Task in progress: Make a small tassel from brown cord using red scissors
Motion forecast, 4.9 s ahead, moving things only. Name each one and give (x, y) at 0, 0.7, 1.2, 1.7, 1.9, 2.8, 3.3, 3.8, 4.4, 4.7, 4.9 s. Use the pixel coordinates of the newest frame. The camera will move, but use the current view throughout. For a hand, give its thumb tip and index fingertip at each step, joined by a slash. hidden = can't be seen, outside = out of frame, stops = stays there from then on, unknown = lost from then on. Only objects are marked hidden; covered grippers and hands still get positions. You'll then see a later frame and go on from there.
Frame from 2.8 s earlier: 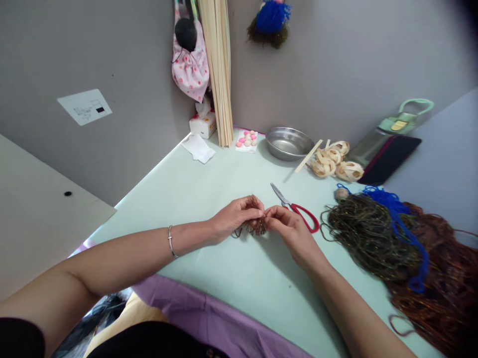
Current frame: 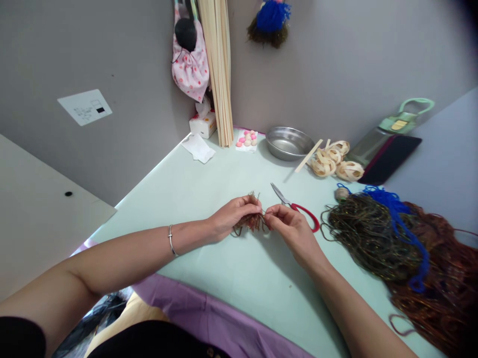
right hand: (263, 214)/(266, 219) (266, 212)/(268, 216) (277, 203)/(272, 199) (269, 208)/(270, 217) (276, 205)/(271, 215) (268, 207)/(271, 226) (266, 211)/(268, 218) (263, 214)/(265, 217) (263, 217)/(265, 220) (265, 213)/(268, 216) (264, 214)/(266, 216)

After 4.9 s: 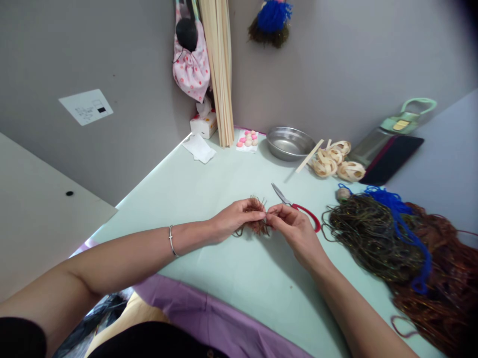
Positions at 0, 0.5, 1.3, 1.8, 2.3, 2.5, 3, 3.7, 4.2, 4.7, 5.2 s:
small brown cord tassel: (256, 221) (255, 217) (254, 217) (257, 219) (256, 220) (253, 218) (255, 215) (259, 226) (252, 215) (254, 220) (248, 214)
left hand: (269, 214)/(264, 213) (267, 203)/(263, 205) (268, 209)/(263, 209) (269, 209)/(264, 211) (267, 212)/(263, 213) (266, 209)/(262, 212) (266, 204)/(263, 205) (273, 222)/(270, 218) (268, 206)/(260, 207) (270, 213)/(260, 211) (263, 205)/(257, 203)
right hand: (265, 214)/(267, 216) (264, 215)/(269, 222) (274, 206)/(271, 214) (269, 209)/(270, 219) (264, 213)/(266, 220) (262, 215)/(265, 221) (266, 212)/(266, 217) (275, 206)/(270, 207) (268, 210)/(269, 219) (268, 210)/(269, 219) (262, 215)/(264, 218)

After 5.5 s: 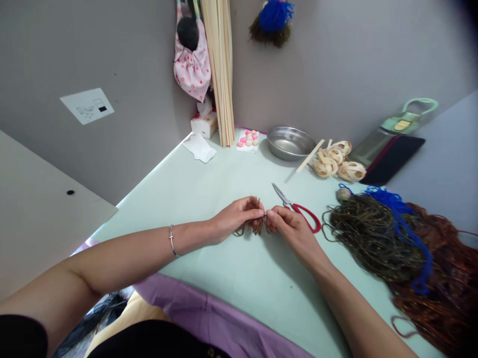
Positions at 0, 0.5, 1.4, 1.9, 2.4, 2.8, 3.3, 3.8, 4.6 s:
right hand: (267, 211)/(273, 229) (265, 213)/(267, 217) (268, 211)/(267, 217) (270, 209)/(270, 217) (265, 215)/(267, 219) (267, 213)/(270, 219) (274, 206)/(270, 217) (268, 211)/(269, 218) (264, 215)/(266, 218)

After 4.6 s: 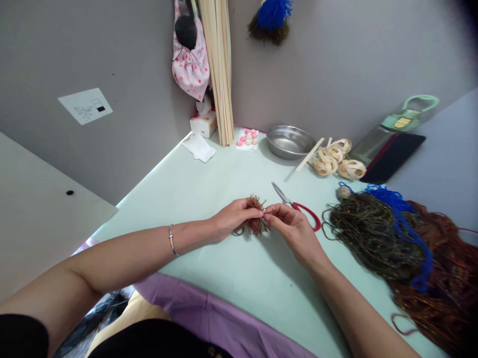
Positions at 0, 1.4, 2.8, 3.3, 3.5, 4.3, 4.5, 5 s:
left hand: (267, 214)/(263, 212) (267, 205)/(261, 207) (269, 212)/(264, 213) (269, 212)/(264, 214) (270, 211)/(264, 212) (270, 209)/(263, 210) (271, 211)/(264, 211) (266, 202)/(260, 206)

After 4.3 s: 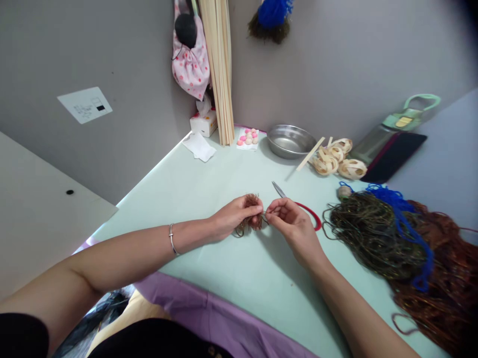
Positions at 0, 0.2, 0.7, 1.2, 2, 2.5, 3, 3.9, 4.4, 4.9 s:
right hand: (265, 212)/(271, 210) (265, 212)/(272, 210) (265, 213)/(267, 213) (276, 202)/(271, 209) (264, 212)/(265, 217) (264, 214)/(265, 218) (263, 215)/(264, 217) (267, 210)/(269, 213) (268, 207)/(268, 220) (265, 210)/(266, 218)

